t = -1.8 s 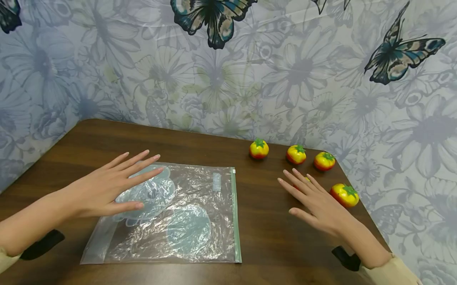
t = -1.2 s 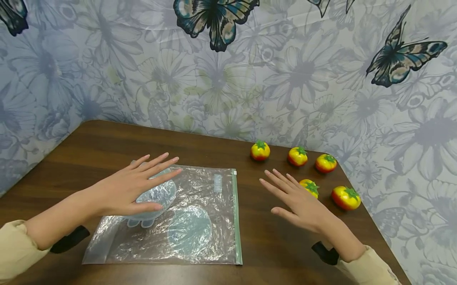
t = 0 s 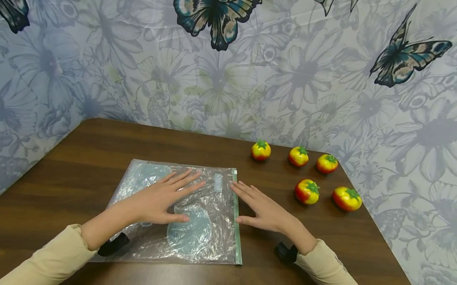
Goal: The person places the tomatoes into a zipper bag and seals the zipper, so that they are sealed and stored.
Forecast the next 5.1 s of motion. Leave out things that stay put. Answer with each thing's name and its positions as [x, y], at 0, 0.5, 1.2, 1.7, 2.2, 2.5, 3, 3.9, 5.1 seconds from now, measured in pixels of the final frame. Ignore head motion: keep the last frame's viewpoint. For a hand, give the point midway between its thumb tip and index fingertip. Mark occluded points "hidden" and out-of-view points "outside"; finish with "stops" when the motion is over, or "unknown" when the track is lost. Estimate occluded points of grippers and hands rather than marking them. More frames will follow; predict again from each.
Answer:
left hand: [195, 202] [191, 214] [190, 222] [186, 223] [184, 223] [184, 223] [183, 223] [184, 223] [202, 192]
right hand: [233, 204] [234, 204] [235, 205] [235, 204] [235, 204] [235, 205] [234, 207] [231, 190] [219, 184]

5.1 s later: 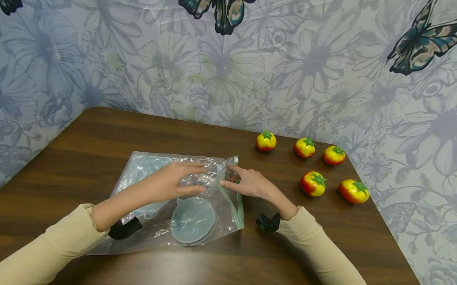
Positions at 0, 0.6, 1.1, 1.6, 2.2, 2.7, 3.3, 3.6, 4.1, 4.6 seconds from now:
left hand: [206, 185] [228, 180] [219, 195] [217, 190] [210, 190] [211, 193] [216, 192] [218, 194] stops
right hand: [223, 176] [224, 178] [225, 193] [230, 203] [230, 203] [229, 205] [230, 205] [228, 204] [229, 203] [241, 200]

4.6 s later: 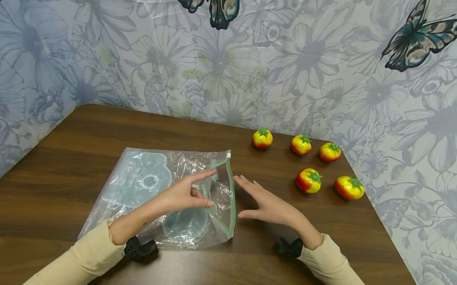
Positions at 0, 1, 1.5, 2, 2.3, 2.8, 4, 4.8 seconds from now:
yellow-red tomato: [308, 180] [308, 180] [309, 180] [306, 176] [292, 172] [267, 170] [227, 191] [224, 197]
right hand: [237, 197] [314, 168] [311, 176] [306, 173] [292, 170] [266, 169] [225, 191] [221, 196]

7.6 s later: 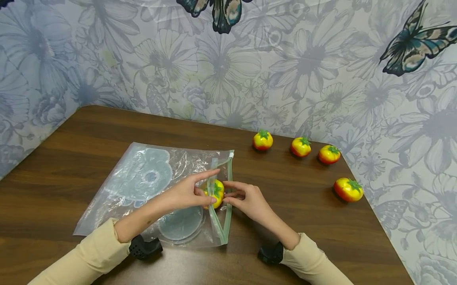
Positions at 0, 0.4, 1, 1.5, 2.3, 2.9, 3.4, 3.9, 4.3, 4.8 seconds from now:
yellow-red tomato: [212, 194] [208, 196] [198, 200] [189, 206] stops
right hand: [222, 193] [218, 195] [212, 198] [209, 204] [222, 194] [270, 181] [311, 175] [360, 173] [370, 174] [366, 181]

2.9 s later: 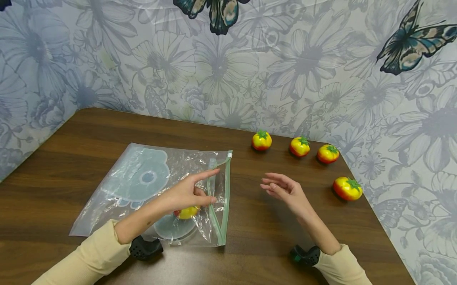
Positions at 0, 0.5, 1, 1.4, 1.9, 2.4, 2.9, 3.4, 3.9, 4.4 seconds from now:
yellow-red tomato: [347, 188] [347, 188] [347, 188] [347, 188] [347, 188] [348, 189] [342, 188] [333, 186] [329, 186] [319, 182]
right hand: [268, 180] [310, 175] [359, 172] [369, 173] [365, 180] [357, 183] [349, 183] [341, 179] [338, 178] [327, 173]

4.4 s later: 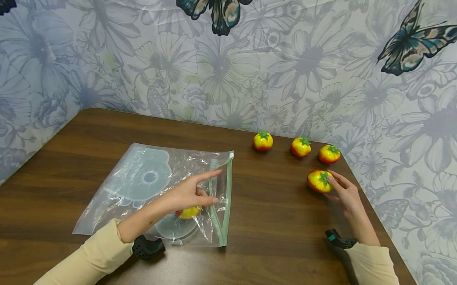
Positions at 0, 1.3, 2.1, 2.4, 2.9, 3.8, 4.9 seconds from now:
yellow-red tomato: [321, 181] [265, 182] [231, 192] [226, 194] [221, 196] [220, 197] [199, 197]
right hand: [329, 173] [271, 171] [234, 181] [227, 184] [220, 187] [226, 196] [213, 197]

